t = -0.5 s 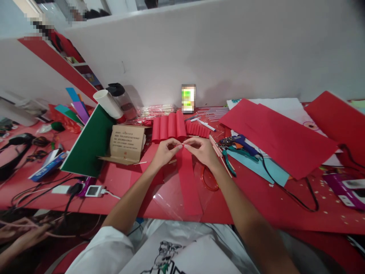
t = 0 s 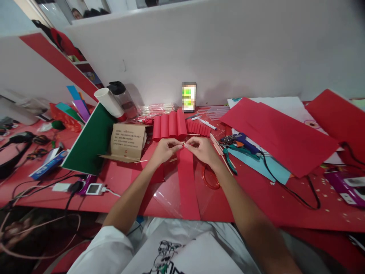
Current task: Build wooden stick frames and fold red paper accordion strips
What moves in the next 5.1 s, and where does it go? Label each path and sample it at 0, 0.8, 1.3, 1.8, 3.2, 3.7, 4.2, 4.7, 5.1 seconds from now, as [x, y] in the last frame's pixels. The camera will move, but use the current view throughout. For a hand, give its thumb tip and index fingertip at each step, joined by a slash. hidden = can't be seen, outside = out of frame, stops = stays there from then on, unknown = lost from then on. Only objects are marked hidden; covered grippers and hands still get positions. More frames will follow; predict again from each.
red paper strip: [187, 180] [186, 177] [187, 177] [186, 170] [185, 176] [181, 178] [184, 177] stops
right hand: [186, 145]/[185, 147] [187, 141]/[185, 142] [187, 143]/[183, 142] [186, 142]/[183, 139] [186, 146]/[185, 148] [185, 145]/[182, 141] [187, 145]/[184, 145] stops

